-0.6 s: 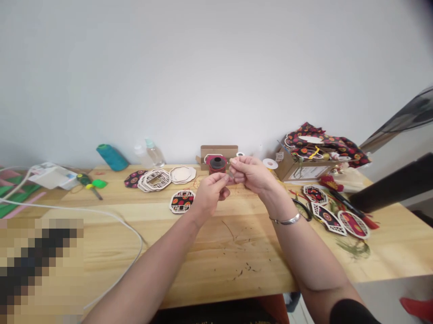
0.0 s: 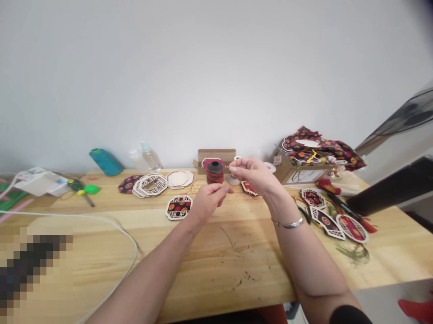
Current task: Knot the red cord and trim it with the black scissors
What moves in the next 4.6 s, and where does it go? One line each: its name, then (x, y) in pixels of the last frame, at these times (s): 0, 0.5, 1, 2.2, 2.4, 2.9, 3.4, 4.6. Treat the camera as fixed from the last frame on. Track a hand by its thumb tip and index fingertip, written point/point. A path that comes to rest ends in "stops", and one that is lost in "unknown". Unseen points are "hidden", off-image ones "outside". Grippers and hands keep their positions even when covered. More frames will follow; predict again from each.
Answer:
black scissors: (302, 209) (302, 209) hidden hidden hidden hidden hidden (286, 210)
thin golden thread: (229, 178) (231, 183) (239, 179) (243, 177) (242, 182) (243, 179) (243, 176) (232, 187)
left hand: (230, 185)/(233, 192) (231, 187)/(231, 192) (230, 185)/(230, 191) (238, 194)/(240, 196) (240, 196)/(239, 203) (237, 193)/(237, 198) (238, 196)/(242, 196) (231, 186)/(233, 185)
right hand: (230, 170)/(232, 169) (232, 175)/(236, 180) (241, 160)/(246, 165) (248, 152)/(251, 159) (247, 151)/(251, 159) (248, 150)/(252, 157) (243, 156)/(248, 160) (275, 187)/(273, 191)

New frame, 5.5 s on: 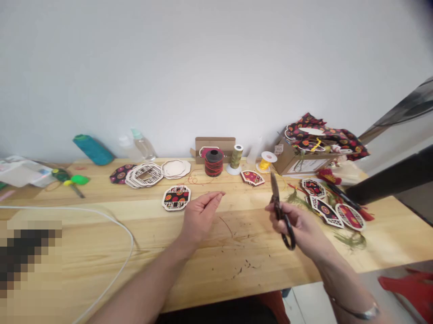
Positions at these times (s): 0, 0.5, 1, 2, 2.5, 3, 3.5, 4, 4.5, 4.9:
black scissors: (280, 214) (257, 228) (258, 226) (255, 227) (291, 216) stops
thin golden thread: (223, 194) (226, 196) (227, 197) (229, 200) (219, 192) (229, 201) (240, 197) (231, 224) (227, 233) (224, 232)
left hand: (222, 197)/(224, 192) (223, 199)/(227, 196) (225, 199)/(229, 197) (228, 201)/(232, 201) (216, 193)/(220, 192) (225, 200)/(231, 201) (228, 204)/(234, 205) (235, 207)/(243, 224) (233, 208)/(235, 211) (231, 205)/(232, 208)
right hand: (272, 221)/(266, 211) (266, 227)/(246, 240) (261, 222)/(245, 236) (255, 219)/(249, 241) (287, 216)/(296, 225) (238, 202)/(237, 194) (250, 185)/(254, 191) (240, 214)/(238, 222) (232, 260)/(230, 267) (220, 276)/(226, 283)

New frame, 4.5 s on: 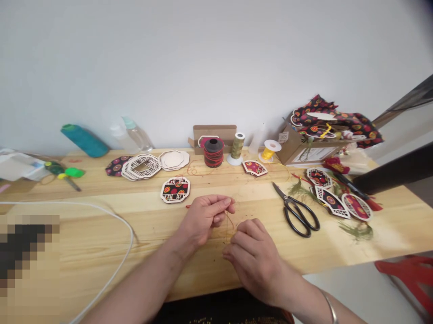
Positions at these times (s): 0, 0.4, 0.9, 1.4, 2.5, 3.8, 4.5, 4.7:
black scissors: (294, 208) (294, 208) (294, 208) (294, 208) (288, 221) (252, 229) (297, 219) (294, 213)
thin golden thread: (227, 225) (224, 224) (223, 224) (222, 221) (226, 214) (226, 213) (218, 226) (216, 227)
left hand: (234, 200)/(235, 203) (231, 197)/(233, 200) (231, 197)/(232, 199) (231, 198)/(232, 201) (230, 201)/(231, 206) (225, 205)/(227, 215) (205, 187)/(222, 200) (195, 184)/(225, 198)
right hand: (233, 252)/(230, 260) (220, 268)/(227, 274) (218, 271)/(226, 279) (217, 274)/(224, 278) (281, 224)/(287, 225) (246, 235)/(253, 242) (302, 225)/(303, 226) (296, 215)/(297, 212)

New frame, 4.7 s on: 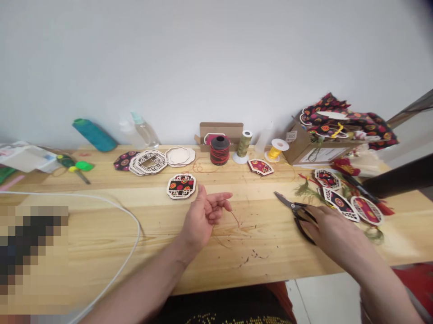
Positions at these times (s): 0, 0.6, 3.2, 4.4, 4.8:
thin golden thread: (222, 225) (231, 217) (230, 192) (224, 204) (223, 205)
left hand: (202, 181)/(231, 196) (220, 195)/(245, 204) (223, 195)/(224, 194) stops
right hand: (302, 217)/(303, 213) (232, 208)/(231, 211) (257, 187)/(259, 189) (229, 205)/(225, 210) (227, 208)/(223, 213)

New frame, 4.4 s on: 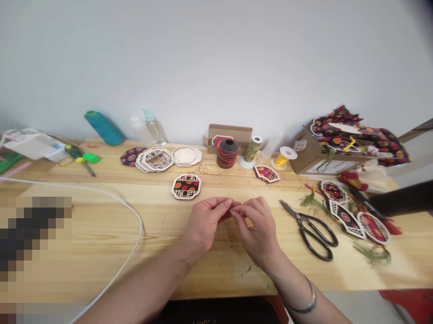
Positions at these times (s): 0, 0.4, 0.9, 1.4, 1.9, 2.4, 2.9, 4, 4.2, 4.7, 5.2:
thin golden thread: (231, 209) (230, 209) (237, 212) (239, 209) (233, 209) (232, 210) (240, 210) (239, 211) (239, 211) (243, 210) (253, 195)
left hand: (236, 201)/(236, 202) (235, 200)/(233, 201) (239, 207)/(240, 210) (242, 208)/(242, 213) (235, 201)/(233, 205) (235, 201)/(232, 204) (239, 207)/(239, 213) (239, 208)/(242, 213) (240, 209)/(244, 216) (241, 212)/(244, 219) (235, 207)/(236, 201)
right hand: (236, 210)/(232, 215) (233, 212)/(229, 217) (237, 207)/(233, 207) (241, 205)/(243, 211) (249, 195)/(236, 203) (236, 210)/(237, 205) (244, 201)/(247, 208) (242, 207)/(239, 201) (241, 209)/(240, 205) (243, 204)/(246, 207) (280, 182)/(281, 186)

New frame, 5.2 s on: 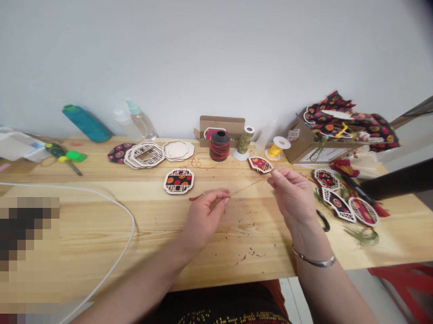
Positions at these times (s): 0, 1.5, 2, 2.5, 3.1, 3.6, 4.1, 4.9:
black scissors: (319, 219) (319, 219) (319, 219) (319, 219) (319, 219) (319, 219) (298, 212) (271, 244)
thin golden thread: (246, 186) (222, 224) (222, 227) (232, 216) (233, 215) (221, 236) (218, 233) (217, 230)
left hand: (228, 199)/(228, 193) (229, 196)/(233, 201) (231, 198)/(233, 204) (238, 208)/(237, 221) (240, 211)/(239, 222) (239, 209)/(239, 214) (235, 203)/(237, 207) (233, 200)/(234, 201)
right hand: (272, 172)/(273, 175) (221, 263)/(220, 268) (220, 271)/(219, 276) (240, 211)/(237, 193) (240, 208)/(241, 214) (267, 195)/(264, 195) (306, 220)/(300, 208) (258, 259)/(272, 253)

